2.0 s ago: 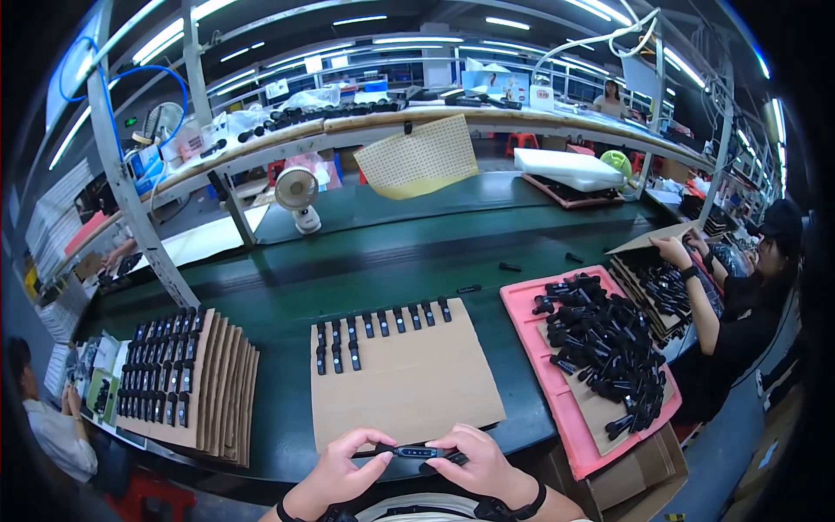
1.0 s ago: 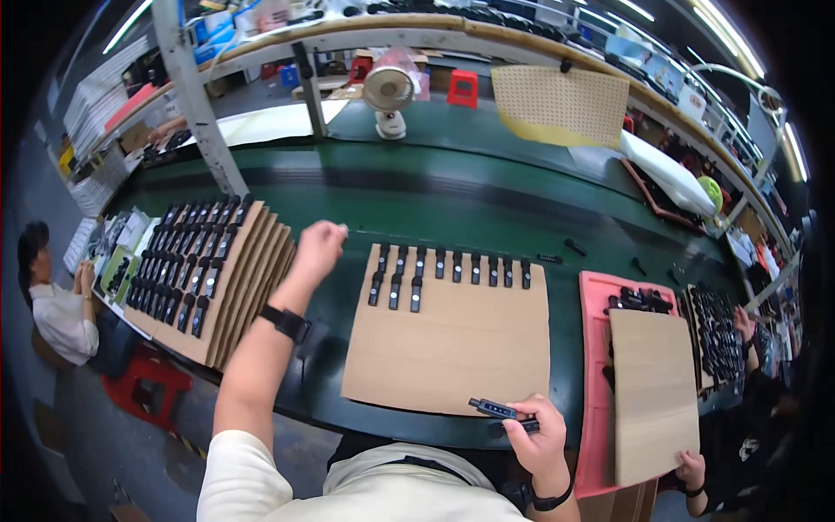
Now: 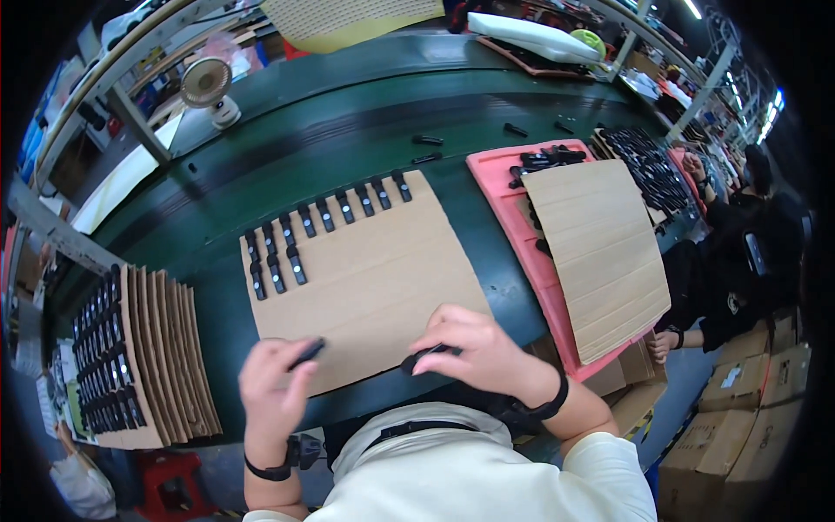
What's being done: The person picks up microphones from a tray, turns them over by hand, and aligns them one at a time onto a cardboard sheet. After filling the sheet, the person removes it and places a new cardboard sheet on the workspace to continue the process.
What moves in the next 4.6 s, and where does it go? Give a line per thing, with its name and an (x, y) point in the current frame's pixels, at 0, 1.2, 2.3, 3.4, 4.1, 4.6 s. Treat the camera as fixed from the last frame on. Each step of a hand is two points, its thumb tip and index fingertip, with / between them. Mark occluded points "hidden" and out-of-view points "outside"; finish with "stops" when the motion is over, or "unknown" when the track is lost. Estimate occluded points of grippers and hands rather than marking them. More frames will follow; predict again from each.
black foam microphone cap: (308, 351) (237, 353) (234, 369) (236, 370) (232, 364) (240, 369)
brown cardboard sheet: (600, 254) (600, 254) (600, 254) (600, 254) (595, 253) (631, 234)
black clip microphone: (427, 158) (427, 158) (402, 157) (493, 171) hidden hidden
black clip microphone: (427, 140) (427, 140) (427, 140) (477, 150) (484, 158) (484, 158)
left hand: (311, 366)/(306, 346) (237, 356)/(236, 353) (235, 372)/(231, 368) (237, 373)/(234, 369) (235, 368)/(232, 365) (241, 374)/(239, 366)
right hand: (419, 369)/(412, 341) (541, 243)/(539, 213) (401, 163)/(400, 155) (498, 175)/(498, 167) (569, 182)/(570, 172) (642, 130)/(647, 126)

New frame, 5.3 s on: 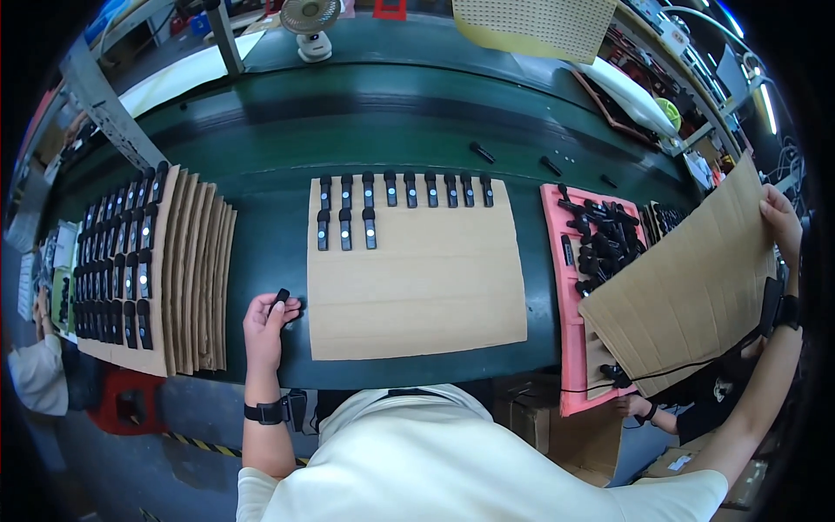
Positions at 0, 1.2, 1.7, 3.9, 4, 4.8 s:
black clip microphone: (481, 153) (481, 153) (481, 153) (481, 153) (481, 153) (352, 119)
black clip microphone: (551, 166) (551, 166) hidden (461, 154) (461, 155) (520, 179)

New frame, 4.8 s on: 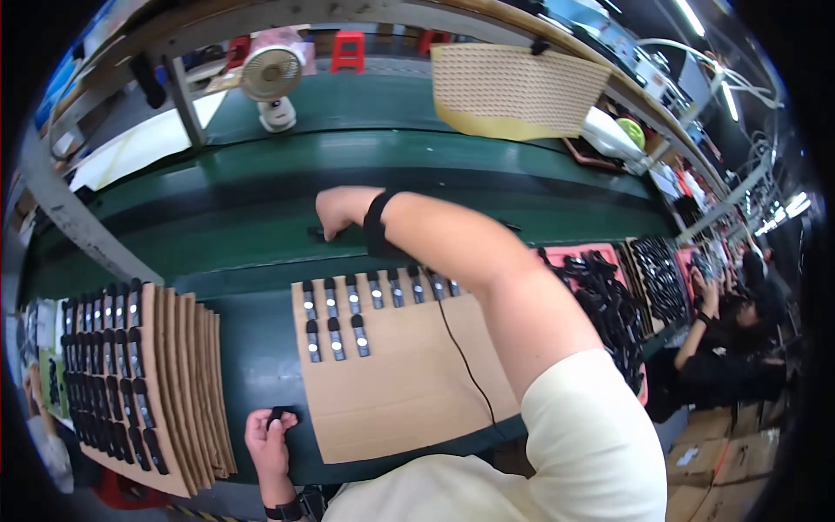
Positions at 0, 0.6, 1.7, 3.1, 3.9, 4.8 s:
black clip microphone: hidden hidden hidden (455, 466) (447, 462) (437, 467)
black foam microphone cap: (277, 414) (272, 411) (266, 401) (416, 464) (408, 471) (411, 472)
black clip microphone: (510, 226) (510, 226) (569, 311) (541, 330) stops
black clip microphone: (317, 234) (534, 279) (544, 283) hidden hidden hidden
black clip microphone: (497, 250) (539, 263) (546, 270) hidden hidden hidden
left hand: (275, 419)/(272, 413) (271, 415)/(270, 410) (263, 406)/(263, 399) (424, 481)/(424, 462) (413, 479)/(408, 464) (409, 480)/(410, 462)
right hand: (331, 240)/(333, 227) (543, 286)/(543, 276) (564, 323)/(565, 310) (461, 481)/(466, 458) (453, 471)/(457, 456) (450, 474)/(452, 461)

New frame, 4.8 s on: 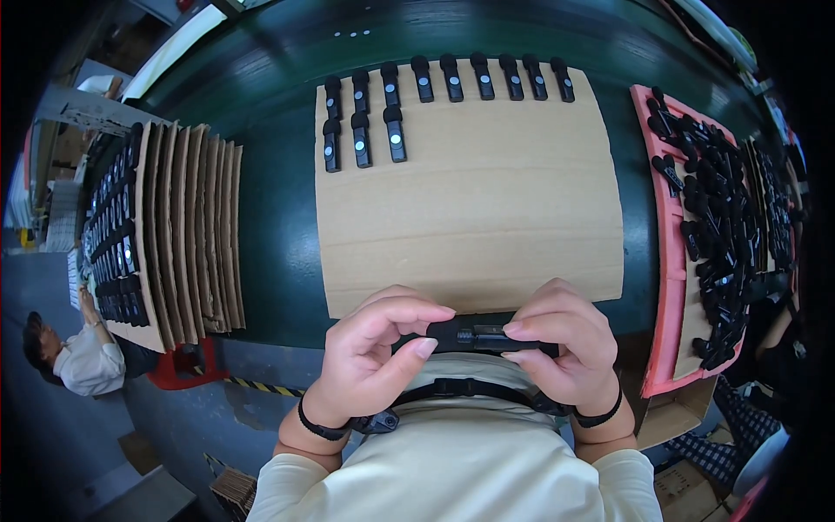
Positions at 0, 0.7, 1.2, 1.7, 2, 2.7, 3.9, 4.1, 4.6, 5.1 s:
black clip microphone: (485, 337) (486, 342) (485, 342) (483, 337) (483, 336) (470, 342) (446, 124) (440, 125) stops
black foam microphone cap: (441, 335) (450, 342) (451, 344) (442, 340) (442, 340) hidden (444, 106) (436, 105) stops
black clip microphone: (667, 172) (667, 172) (667, 172) (667, 172) (667, 172) (667, 172) (667, 172) (667, 172) (666, 171) (613, 205)
left hand: (435, 347)/(442, 316) (447, 350)/(455, 316) (457, 359)/(456, 322) (454, 347)/(463, 315) (453, 347)/(464, 316) (460, 343)/(457, 318) (348, 242)/(337, 190) (346, 239)/(333, 195) (314, 232)/(302, 198) (335, 269)/(328, 226)
right hand: (504, 355)/(511, 331) (495, 359)/(504, 330) (490, 358)/(499, 329) (484, 353)/(485, 320) (486, 347)/(486, 318) (475, 356)/(471, 339) (470, 159)/(459, 135) (499, 167)/(491, 136) (675, 186)/(677, 170) (625, 229)/(620, 201)

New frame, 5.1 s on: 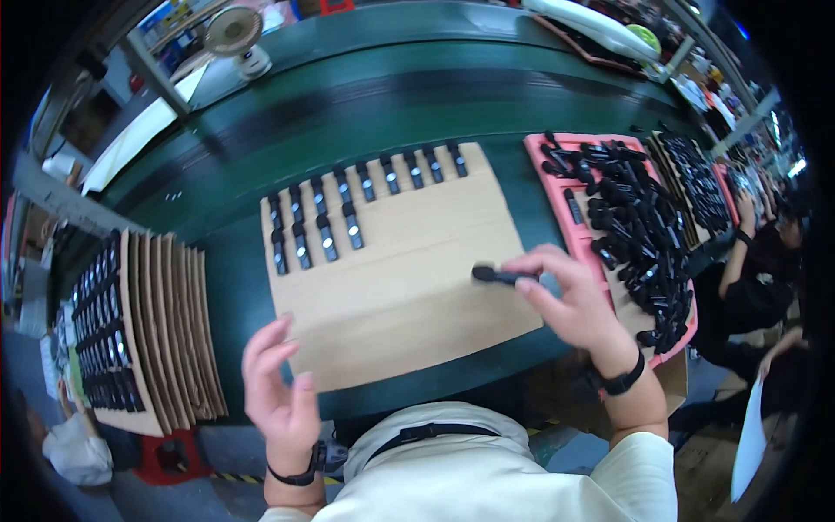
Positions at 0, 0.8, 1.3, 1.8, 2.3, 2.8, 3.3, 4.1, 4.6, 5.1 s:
black clip microphone: (504, 275) (440, 402) (432, 411) (420, 409) (400, 349) (390, 252) (383, 228) stops
black clip microphone: (573, 206) (573, 206) (573, 206) (573, 206) (573, 206) (573, 206) (573, 206) (571, 204) (424, 395) (419, 405)
left hand: (302, 370)/(290, 340) (427, 419)/(418, 393) (429, 419)/(421, 399) (417, 409)/(412, 392) (364, 394)/(354, 379) (307, 362)/(273, 324) (307, 355)/(278, 316) (299, 380)/(290, 366) (407, 408)/(407, 385) (408, 423)/(394, 398)
right hand: (522, 287)/(513, 267) (452, 412)/(451, 383) (446, 416)/(444, 390) (432, 408)/(431, 394) (423, 354)/(405, 338) (415, 277)/(406, 263) (421, 258)/(413, 238) (579, 218)/(587, 213) (449, 406)/(435, 382) (427, 410)/(416, 390)

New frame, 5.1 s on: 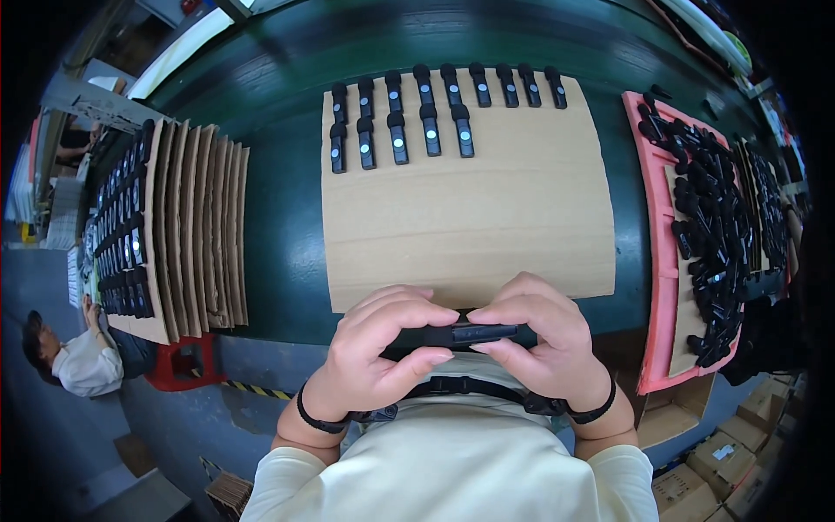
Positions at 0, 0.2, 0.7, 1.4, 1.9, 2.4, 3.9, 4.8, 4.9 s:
black clip microphone: (472, 334) (467, 331) (470, 331) (468, 333) (467, 335) (473, 268) (499, 135) stops
black clip microphone: (660, 91) (660, 91) (660, 91) (660, 91) (660, 91) (660, 91) (574, 61) (503, 311) (496, 319)
left hand: (452, 354)/(444, 319) (457, 350)/(452, 312) (452, 343)/(452, 314) (455, 346)/(452, 317) (459, 345)/(451, 314) (399, 301)/(392, 276) (287, 243)/(284, 230) (473, 327)/(478, 289) (471, 332)/(476, 294)
right hand: (476, 344)/(474, 314) (474, 344)/(474, 313) (471, 339)/(481, 315) (468, 339)/(477, 316) (476, 342)/(485, 320) (491, 285)/(479, 257) (587, 73)/(584, 59) (532, 323)/(528, 297) (527, 327)/(524, 300)

